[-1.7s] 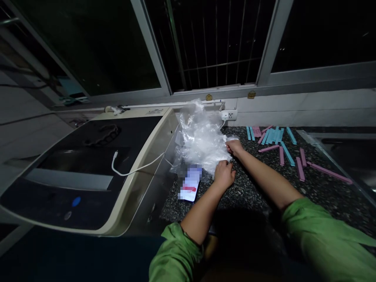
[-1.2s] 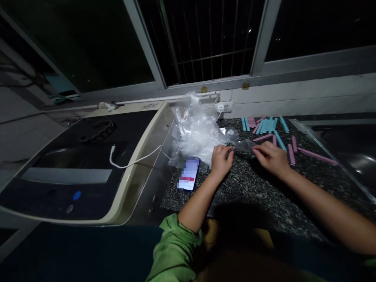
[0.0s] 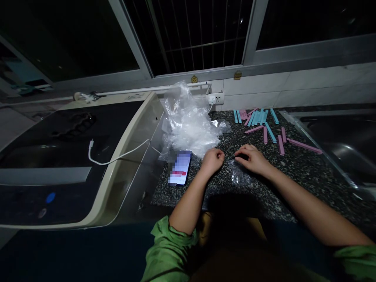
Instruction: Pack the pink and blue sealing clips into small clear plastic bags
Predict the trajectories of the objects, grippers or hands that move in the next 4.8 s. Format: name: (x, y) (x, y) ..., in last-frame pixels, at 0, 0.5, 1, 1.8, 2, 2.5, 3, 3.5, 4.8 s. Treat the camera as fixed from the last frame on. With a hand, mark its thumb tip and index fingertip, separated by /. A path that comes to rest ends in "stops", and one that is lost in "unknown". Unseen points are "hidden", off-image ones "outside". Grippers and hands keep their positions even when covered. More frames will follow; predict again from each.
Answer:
small clear plastic bag: (231, 167) (239, 156) (239, 156) (235, 158) (234, 159) (233, 154) (228, 149) (228, 155) (235, 160)
left hand: (222, 155)/(224, 156) (233, 155)/(231, 156) (233, 157)/(233, 160) (232, 153)/(231, 154) (231, 152)/(229, 156) (231, 152)/(230, 156) (218, 142)/(217, 145) (222, 146)/(220, 145) (230, 153)/(230, 157)
right hand: (236, 157)/(234, 156) (242, 148)/(243, 150) (244, 149)/(243, 150) (238, 155)/(237, 157) (238, 155)/(238, 157) (228, 168)/(226, 166) (237, 155)/(236, 150) (240, 156)/(241, 160) (239, 154)/(239, 156)

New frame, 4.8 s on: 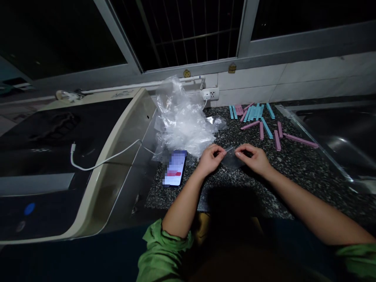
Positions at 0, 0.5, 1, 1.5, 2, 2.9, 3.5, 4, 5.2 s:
left hand: (226, 151)/(225, 155) (227, 154)/(227, 157) (225, 151)/(223, 152) (225, 152)/(224, 153) (224, 151)/(224, 153) (226, 153)/(226, 154) (227, 152)/(227, 153) (209, 147)/(197, 139) (225, 151)/(225, 154)

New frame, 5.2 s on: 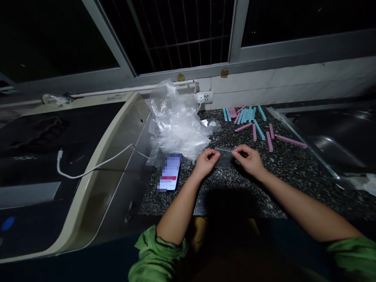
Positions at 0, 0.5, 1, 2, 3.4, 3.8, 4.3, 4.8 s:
small clear plastic bag: (224, 158) (222, 155) (217, 154) (218, 155) (223, 160) (223, 163) (219, 162) (222, 163)
pile of pink and blue sealing clips: (247, 119) (246, 115) (251, 118) (269, 145) stops
left hand: (219, 154)/(219, 156) (215, 153)/(216, 157) (212, 151)/(213, 157) (213, 150)/(214, 154) (219, 158)/(223, 156) (220, 151)/(219, 161) (213, 147)/(214, 157) (217, 147)/(217, 157)
right hand: (232, 152)/(233, 155) (226, 118)/(230, 114) (230, 118)/(233, 113) (281, 130)/(284, 131) (235, 156)/(231, 157) (235, 156)/(231, 158) (232, 159)/(234, 150) (233, 158)/(233, 154)

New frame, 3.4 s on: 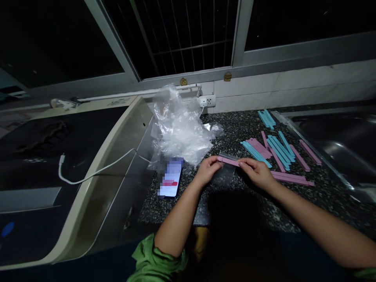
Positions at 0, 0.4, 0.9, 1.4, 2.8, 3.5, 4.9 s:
small clear plastic bag: (226, 167) (226, 170) (222, 169) (225, 170) (222, 168) (222, 167) (218, 164)
pink sealing clip: (229, 161) (229, 163) (231, 159) (230, 163) (227, 160) (232, 156) (245, 151)
left hand: (222, 164)/(226, 163) (223, 157)/(222, 168) (216, 153)/(216, 163) (220, 154)/(220, 163) (215, 151)/(216, 161) (213, 148)/(215, 160) (208, 146)/(212, 158)
right hand: (239, 163)/(234, 164) (239, 163)/(234, 164) (236, 166)/(238, 156) (237, 164)/(236, 160) (235, 163)/(232, 160) (236, 158)/(235, 156) (246, 152)/(243, 150)

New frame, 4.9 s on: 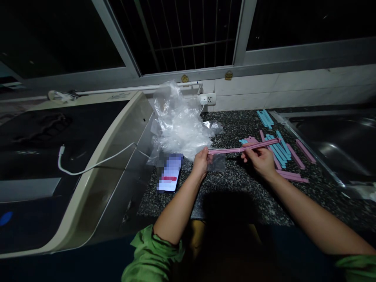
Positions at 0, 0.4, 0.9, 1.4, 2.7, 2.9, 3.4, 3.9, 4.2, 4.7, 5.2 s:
small clear plastic bag: (217, 161) (217, 161) (217, 161) (218, 157) (221, 160) (221, 160) (222, 162) (223, 163) (213, 159) (203, 161) (205, 163)
pink sealing clip: (244, 148) (243, 149) (243, 151) (250, 146) (240, 154) (240, 154) (240, 154) (239, 155) (227, 153) (215, 155) (215, 155)
left hand: (208, 143)/(211, 154) (207, 142)/(211, 153) (207, 143)/(211, 154) (217, 151)/(212, 150) (221, 154)/(219, 156) (220, 152)/(219, 156) (219, 152)/(220, 156) (218, 152)/(218, 158) (206, 150)/(206, 157) (196, 153)/(197, 161) (198, 156)/(201, 162)
right hand: (245, 148)/(242, 147) (245, 149)/(242, 147) (240, 152)/(241, 150) (245, 147)/(249, 145) (237, 155)/(240, 152) (237, 156)/(240, 152) (238, 155)/(239, 151) (239, 155)/(243, 150) (226, 154)/(228, 150) (214, 156)/(216, 151) (216, 156)/(221, 152)

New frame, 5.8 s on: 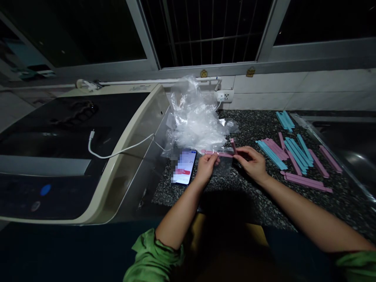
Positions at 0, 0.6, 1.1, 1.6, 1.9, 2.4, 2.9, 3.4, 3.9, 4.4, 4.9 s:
small clear plastic bag: (223, 161) (224, 161) (223, 161) (223, 161) (222, 162) (224, 163) (224, 163) (225, 162) (233, 157) (223, 163) (221, 161)
pink sealing clip: (227, 154) (222, 152) (220, 153) (220, 153) (220, 154) (223, 155) (224, 156) (225, 154) (230, 145) (221, 153) (217, 151)
left hand: (217, 152)/(220, 161) (218, 153)/(220, 161) (219, 154)/(220, 162) (220, 155)/(219, 160) (214, 149)/(213, 156) (217, 151)/(216, 157) (217, 152)/(216, 158) (219, 152)/(218, 158) (228, 160)/(225, 164) (218, 152)/(216, 157) (215, 151)/(215, 154)
right hand: (234, 155)/(234, 152) (232, 156)/(229, 153) (231, 157)/(228, 154) (232, 157)/(228, 154) (232, 158)/(229, 155) (231, 158)/(232, 159) (231, 158)/(232, 159) (233, 156)/(233, 157) (240, 150)/(240, 152) (229, 161)/(229, 160) (228, 161)/(230, 158)

